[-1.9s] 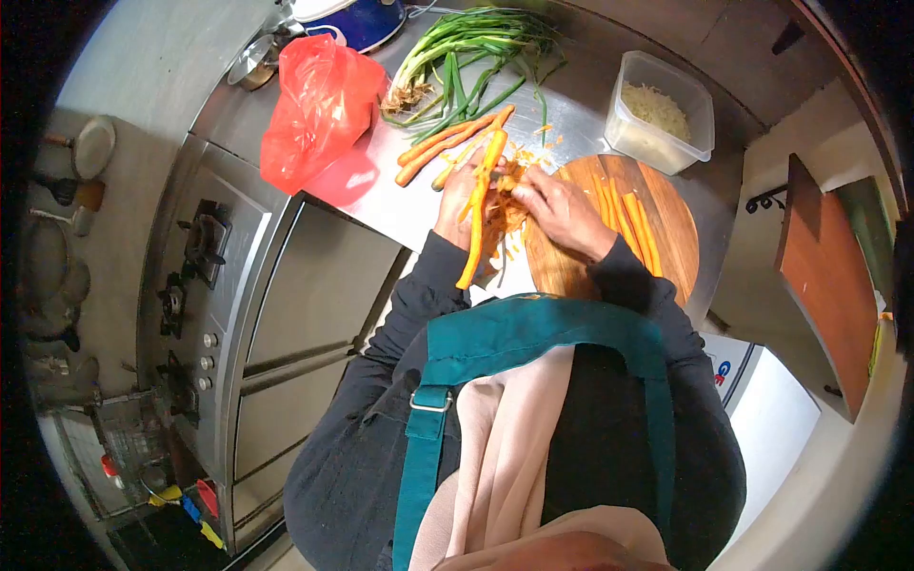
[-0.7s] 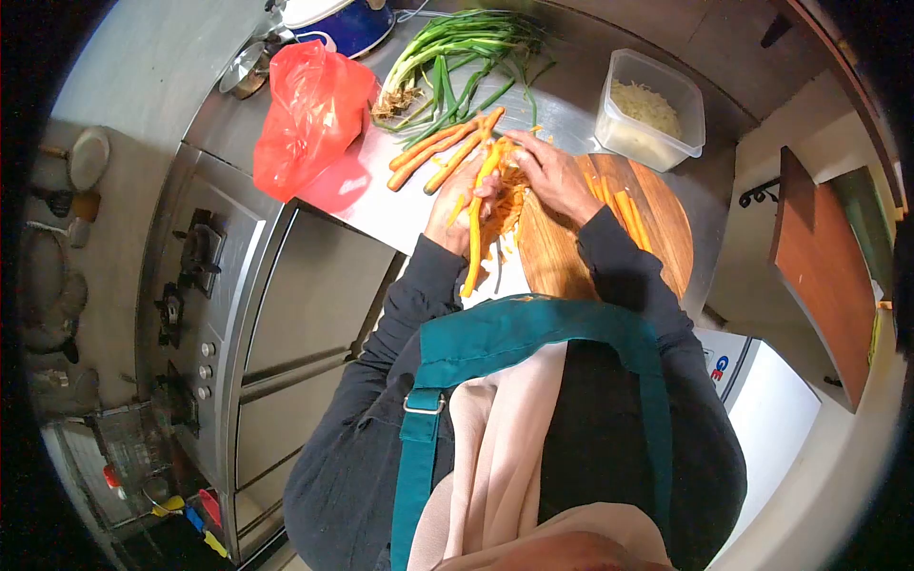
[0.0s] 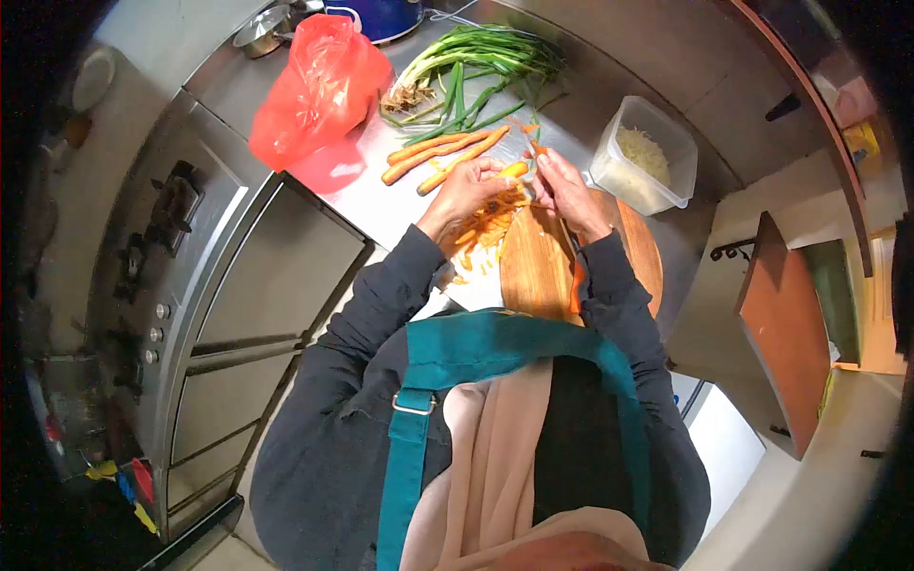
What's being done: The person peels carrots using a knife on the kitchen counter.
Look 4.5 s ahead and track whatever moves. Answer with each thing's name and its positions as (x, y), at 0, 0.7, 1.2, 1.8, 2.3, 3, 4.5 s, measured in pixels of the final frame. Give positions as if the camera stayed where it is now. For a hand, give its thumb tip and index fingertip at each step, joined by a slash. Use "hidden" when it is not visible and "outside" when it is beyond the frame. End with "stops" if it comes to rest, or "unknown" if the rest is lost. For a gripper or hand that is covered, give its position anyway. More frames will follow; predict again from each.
kitchen knife: (544, 186) (529, 188) (533, 239) (506, 258) (548, 318) (563, 266) (541, 258)
thin curved peeled carrot: (483, 188) (473, 185) (444, 200) (450, 190) (501, 245) hidden hidden
left hand: (512, 181)/(514, 176) (508, 180)/(499, 172) (484, 211)/(495, 172) (431, 110)/(447, 128) (428, 108)/(435, 120) (498, 153)/(509, 143) (491, 165)/(503, 161)
right hand: (542, 159)/(528, 163) (525, 153)/(518, 170) (508, 185)/(505, 194) (514, 211)/(482, 234) (521, 275)/(526, 284) (549, 230)/(543, 242) (530, 241)/(514, 242)

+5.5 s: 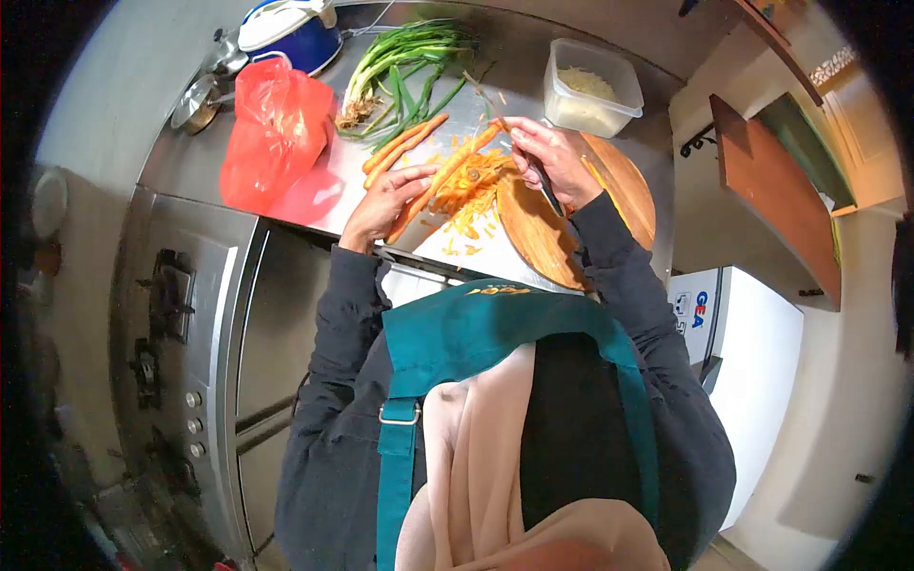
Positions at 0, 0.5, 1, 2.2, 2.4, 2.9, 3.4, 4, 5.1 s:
kitchen knife: (520, 147) (504, 157) (501, 179) (451, 156) (448, 155) (464, 153) (471, 148) (472, 143) (475, 123)
left hand: (425, 185)/(439, 174) (430, 188)/(438, 178) (423, 165)/(439, 165) (429, 153)/(444, 159) (427, 152)/(444, 152) (433, 150)/(450, 148) (443, 152)/(460, 147) (446, 160)/(461, 166) (446, 156)/(467, 149)
right hand: (516, 132)/(499, 125) (497, 140)/(484, 142) (489, 163)/(479, 156) (473, 173)/(454, 145) (473, 173)/(453, 146) (489, 180)/(472, 150) (488, 164)/(483, 125) (481, 159)/(498, 102) (491, 133)/(488, 111)

